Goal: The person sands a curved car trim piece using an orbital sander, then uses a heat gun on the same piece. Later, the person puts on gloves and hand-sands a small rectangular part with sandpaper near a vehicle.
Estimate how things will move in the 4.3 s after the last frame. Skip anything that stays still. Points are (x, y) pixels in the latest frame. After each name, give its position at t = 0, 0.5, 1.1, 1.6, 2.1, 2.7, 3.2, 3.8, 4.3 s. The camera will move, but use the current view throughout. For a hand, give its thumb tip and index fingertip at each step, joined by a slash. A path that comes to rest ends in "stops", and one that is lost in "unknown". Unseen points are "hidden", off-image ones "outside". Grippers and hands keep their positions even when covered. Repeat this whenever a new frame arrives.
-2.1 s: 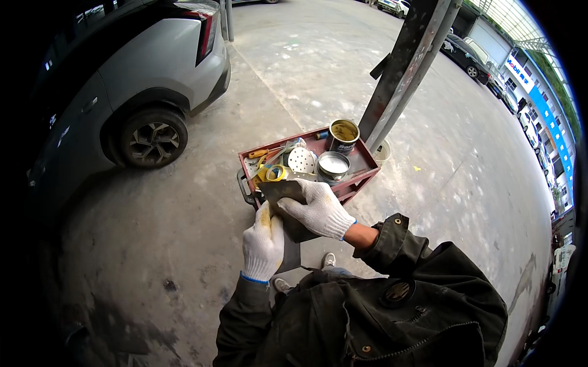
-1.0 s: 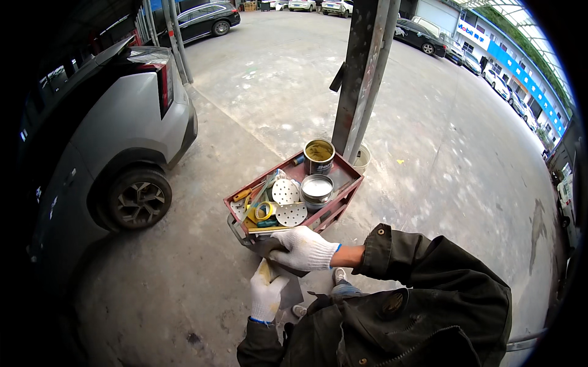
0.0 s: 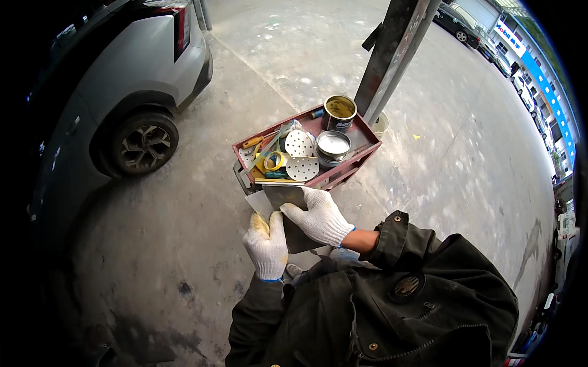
dark rectangular scraper sheet: (294, 218) (289, 220) (277, 226) (283, 210) (289, 221) (277, 206) (286, 220) (267, 232) (258, 225)
putty-stained silver metal scraper: (267, 214) (286, 250) (282, 240) (284, 242) (286, 228) (281, 233) (255, 201) (269, 221) (256, 207)
left hand: (277, 213)/(272, 210) (286, 234)/(284, 221) (285, 241)/(285, 218) (285, 240)/(285, 222) (291, 240)/(288, 208) (284, 241)/(281, 211) (268, 223)/(265, 212) (267, 242)/(266, 242) (269, 242)/(267, 225)
right hand: (284, 206)/(290, 201) (285, 221)/(278, 207) (281, 226)/(276, 215) (281, 211)/(277, 197) (286, 215)/(284, 202) (279, 213)/(284, 205) (277, 211)/(283, 203) (271, 241)/(266, 231) (266, 228)/(268, 218)

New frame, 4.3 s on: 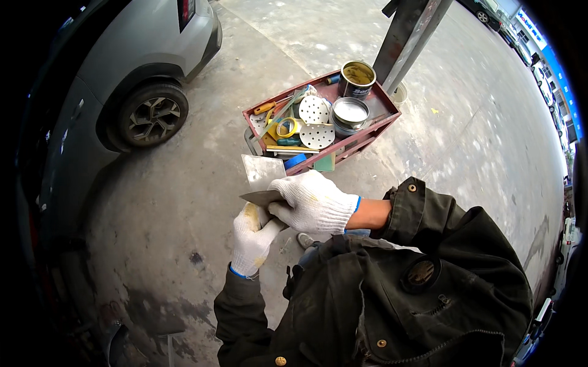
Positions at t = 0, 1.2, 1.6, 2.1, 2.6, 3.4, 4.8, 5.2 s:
dark rectangular scraper sheet: (266, 199) (299, 170) (296, 173) (290, 184) (283, 206) (303, 186) (278, 202) (274, 197)
putty-stained silver metal scraper: (265, 179) (265, 187) (277, 197) (276, 215) (267, 227) (251, 194) (252, 198) (284, 238)
left hand: (279, 218)/(276, 199) (273, 203)/(268, 174) (277, 205)/(280, 193) (275, 214)/(276, 201) (245, 203)/(268, 180) (265, 188)/(244, 177) (256, 200)/(250, 178) (267, 208)/(270, 198)
right hand: (275, 202)/(278, 191) (289, 156)/(291, 139) (280, 177)/(282, 167) (275, 195)/(272, 183) (270, 189)/(261, 188) (294, 174)/(298, 160) (272, 193)/(275, 182) (273, 196)/(277, 185)

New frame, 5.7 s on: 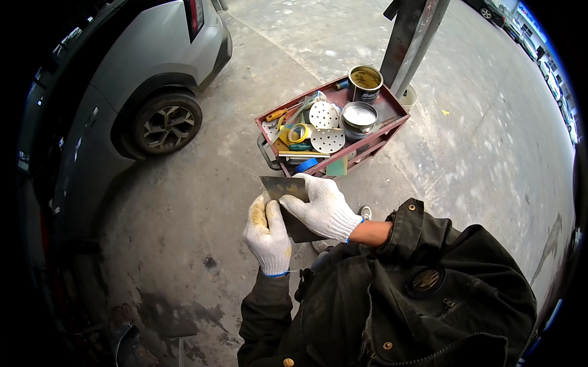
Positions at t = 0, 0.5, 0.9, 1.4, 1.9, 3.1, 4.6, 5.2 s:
dark rectangular scraper sheet: (293, 207) (290, 211) (291, 208) (295, 201) (299, 192) (269, 247) (284, 200) (297, 162)
putty-stained silver metal scraper: (273, 211) (295, 242) (298, 237) (305, 234) (286, 213) (269, 276) (267, 195) (234, 192)
left hand: (271, 205)/(267, 196) (274, 216)/(272, 204) (275, 213)/(272, 200) (281, 207)/(274, 198) (285, 205)/(276, 196) (257, 266)/(255, 270) (294, 201)/(289, 189) (247, 218)/(200, 192)
right hand: (286, 198)/(292, 189) (285, 209)/(286, 195) (285, 198)/(288, 186) (286, 191)/(289, 180) (290, 186)/(297, 177) (269, 255)/(267, 247) (294, 223)/(290, 185) (306, 174)/(313, 179)

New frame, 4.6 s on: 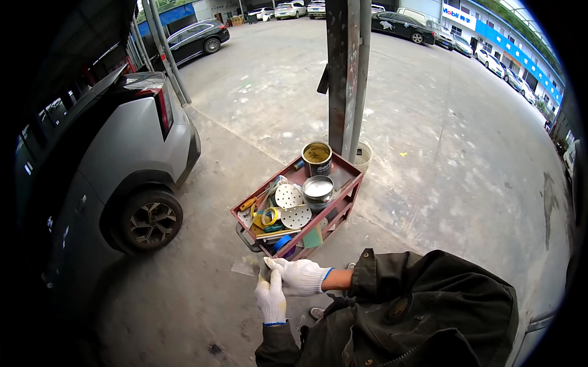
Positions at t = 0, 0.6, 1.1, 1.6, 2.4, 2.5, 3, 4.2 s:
dark rectangular scraper sheet: (266, 272) (269, 238) (268, 256) (273, 262) (266, 272) (263, 268) stops
putty-stained silver metal scraper: (251, 270) (223, 269) (239, 264) (239, 266) (274, 297) (272, 294) (273, 289) (268, 291)
left hand: (274, 270)/(269, 263) (237, 289)/(195, 271) (252, 283)/(240, 269) (255, 264)/(251, 263) (267, 278)/(268, 280) (264, 275)/(266, 276) (263, 273)/(263, 276) (259, 272)/(254, 259)
right hand: (278, 288)/(268, 259) (277, 246)/(284, 249) (274, 253)/(282, 255) (262, 255)/(267, 251) (263, 272)/(263, 267) (261, 268)/(262, 264) (263, 266)/(259, 258) (258, 262)/(260, 256)

